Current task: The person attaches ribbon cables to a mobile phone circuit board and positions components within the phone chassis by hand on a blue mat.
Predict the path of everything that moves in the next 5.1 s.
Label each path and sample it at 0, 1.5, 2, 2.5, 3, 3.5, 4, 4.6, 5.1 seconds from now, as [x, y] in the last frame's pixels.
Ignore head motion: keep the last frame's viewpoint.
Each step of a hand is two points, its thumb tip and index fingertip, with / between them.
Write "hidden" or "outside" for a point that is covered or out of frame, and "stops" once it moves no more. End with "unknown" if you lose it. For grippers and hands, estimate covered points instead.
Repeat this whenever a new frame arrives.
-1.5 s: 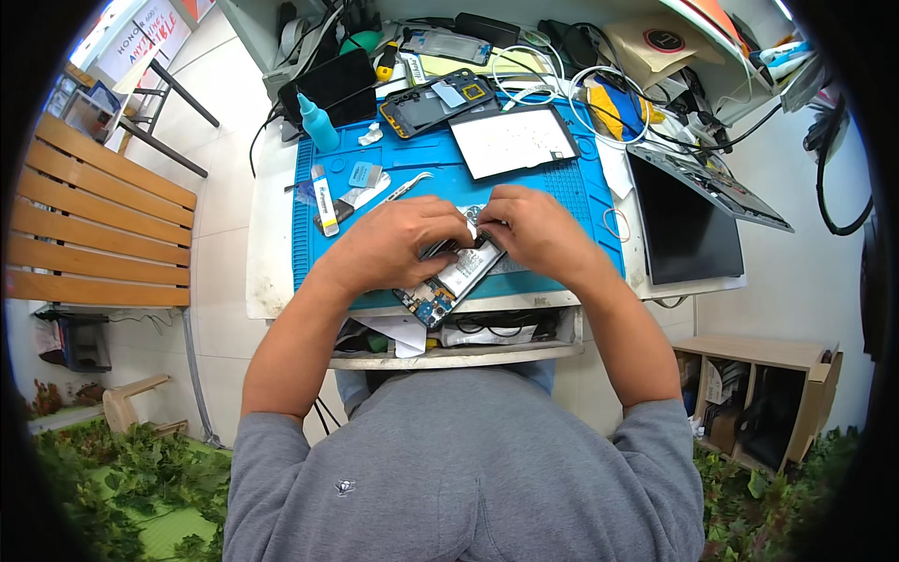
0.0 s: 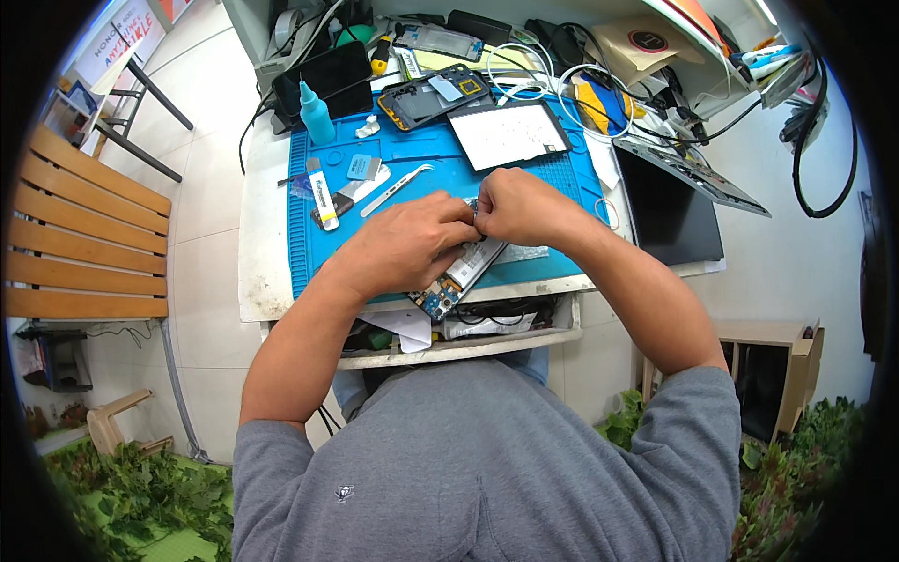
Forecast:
opened phone chassis with white battery: [458, 271] [459, 270] [459, 269] [458, 269] [453, 267] [451, 261] [454, 258] [469, 249] [466, 251]
black and gold ribbon cable: hidden hidden hidden hidden hidden [449, 244] [452, 242] [473, 234] [470, 235]
small blue circuit board: [473, 208] [480, 212] [478, 211] [474, 211] [473, 212] [476, 211] [489, 218] [519, 240] [513, 242]
left hand: [453, 255]/[472, 240] [457, 255]/[473, 241] [457, 256]/[475, 242] [456, 256]/[476, 241] [456, 242]/[474, 229] [452, 218]/[469, 200] [439, 316]/[417, 239] [426, 242]/[452, 183] [422, 236]/[461, 189]
right hand: [483, 220]/[493, 219] [479, 221]/[492, 217] [478, 218]/[488, 215] [480, 220]/[491, 217] [479, 222]/[485, 220] [490, 228]/[485, 220] [500, 222]/[495, 201] [519, 262]/[525, 216] [501, 278]/[509, 214]

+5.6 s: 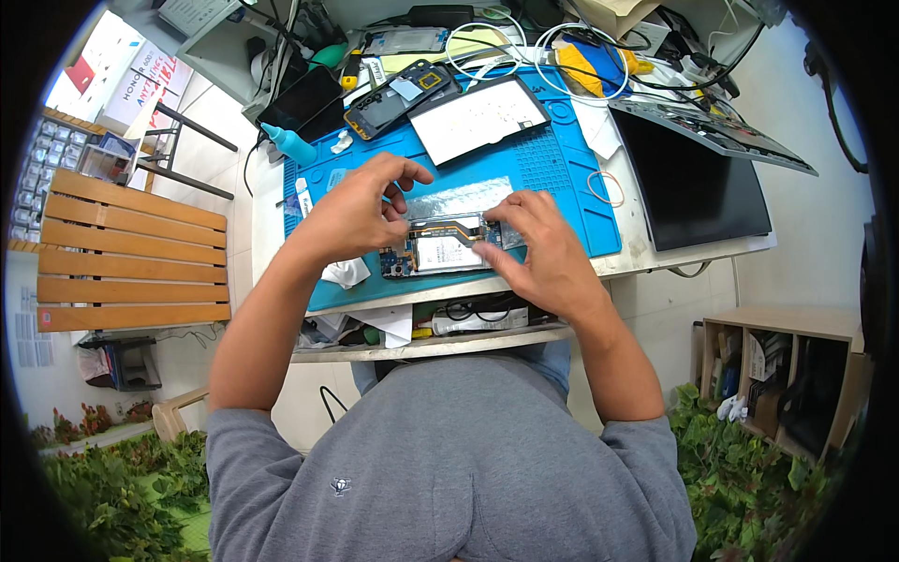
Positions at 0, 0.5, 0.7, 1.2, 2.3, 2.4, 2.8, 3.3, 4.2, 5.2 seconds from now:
black and gold ribbon cable: [444, 229] [448, 218] [453, 226] [456, 235] [461, 239] [461, 239] hidden hidden hidden hidden
left hand: [404, 229]/[427, 185] [468, 233]/[474, 209] [464, 223]/[465, 211] [458, 229]/[457, 221] [453, 246]/[468, 232] [453, 246]/[470, 233] [454, 246]/[476, 240] [461, 247]/[478, 237] [462, 251]/[484, 235] [422, 248]/[477, 238]
right hand: [482, 253]/[491, 216] [479, 224]/[486, 223] [494, 216]/[500, 210] [485, 233]/[501, 217] [491, 236]/[503, 218] [492, 236]/[504, 218] [492, 235]/[501, 219] [492, 234]/[502, 220] [502, 229]/[500, 220] [510, 224]/[497, 225]

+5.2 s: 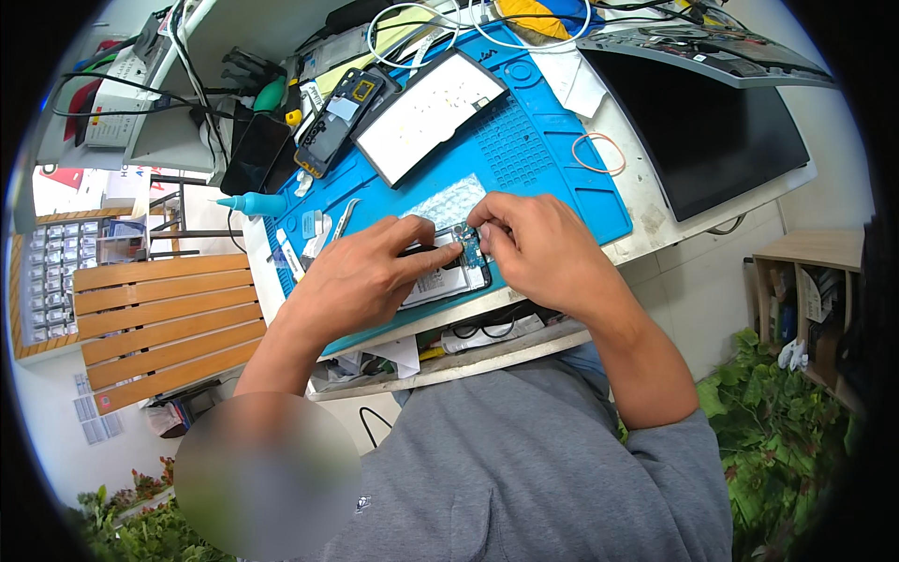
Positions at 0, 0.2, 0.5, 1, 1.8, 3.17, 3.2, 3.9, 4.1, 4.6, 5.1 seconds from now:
left hand: [406, 275]/[460, 250] [407, 274]/[460, 251] [415, 273]/[460, 251] [417, 260]/[458, 249] [446, 251]/[458, 233] stops
right hand: [492, 226]/[481, 228] [489, 228]/[482, 226] [489, 229]/[482, 226] [493, 253]/[480, 239] [462, 307]/[465, 255] [468, 315]/[471, 272] [468, 315]/[472, 272] [473, 313]/[471, 273] [475, 313]/[471, 274] [477, 307]/[471, 270] [478, 303]/[470, 271]

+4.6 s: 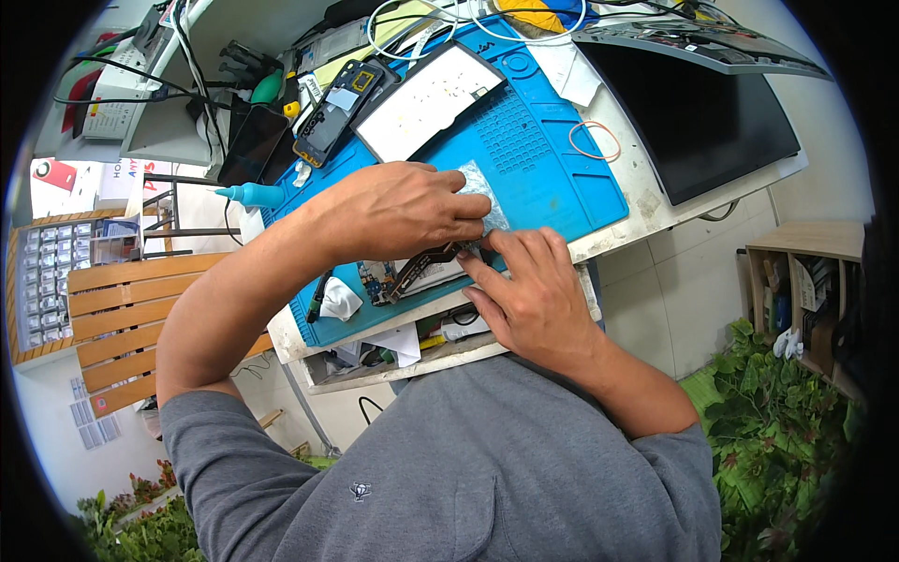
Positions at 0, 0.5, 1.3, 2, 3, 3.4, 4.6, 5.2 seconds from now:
left hand: [446, 236]/[457, 226] [445, 234]/[457, 222] [444, 233]/[449, 218] [460, 227]/[450, 212] [441, 214]/[428, 197] [442, 247]/[443, 227] [440, 223]/[465, 214] [440, 224]/[466, 213]
right hand: [477, 293]/[471, 256] [478, 289]/[470, 257] [478, 293]/[471, 257] [477, 287]/[475, 247] [467, 284]/[468, 236] [470, 283]/[470, 235] stops

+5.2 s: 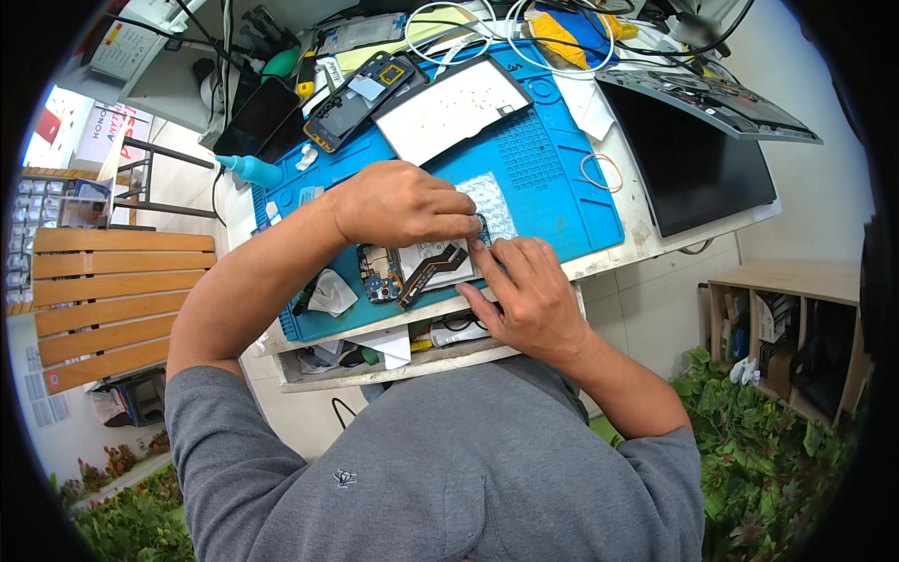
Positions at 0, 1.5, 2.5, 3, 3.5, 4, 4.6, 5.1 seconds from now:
left hand: [447, 229]/[475, 222] [438, 239]/[467, 234] [437, 237]/[462, 230] [426, 235]/[461, 229] [430, 249]/[467, 239] [431, 251]/[470, 236] [436, 250]/[465, 241] [433, 230]/[470, 237]

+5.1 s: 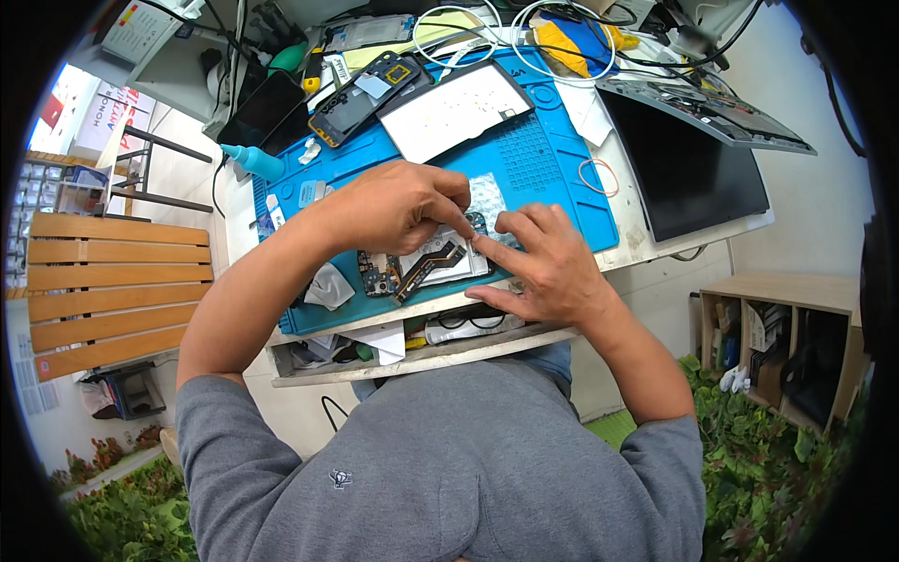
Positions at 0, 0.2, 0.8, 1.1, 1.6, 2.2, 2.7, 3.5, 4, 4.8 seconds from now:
black and gold ribbon cable: [424, 266] [424, 266] [420, 273] [420, 247] [421, 232] [417, 246] [417, 234] stops
left hand: [432, 228]/[468, 236] [433, 224]/[466, 233] [455, 266]/[456, 246] [451, 233]/[453, 218] [449, 238]/[465, 213] [460, 245]/[458, 232] [463, 237]/[459, 206] [460, 238]/[446, 199] [461, 241]/[448, 206] [465, 238]/[451, 207]

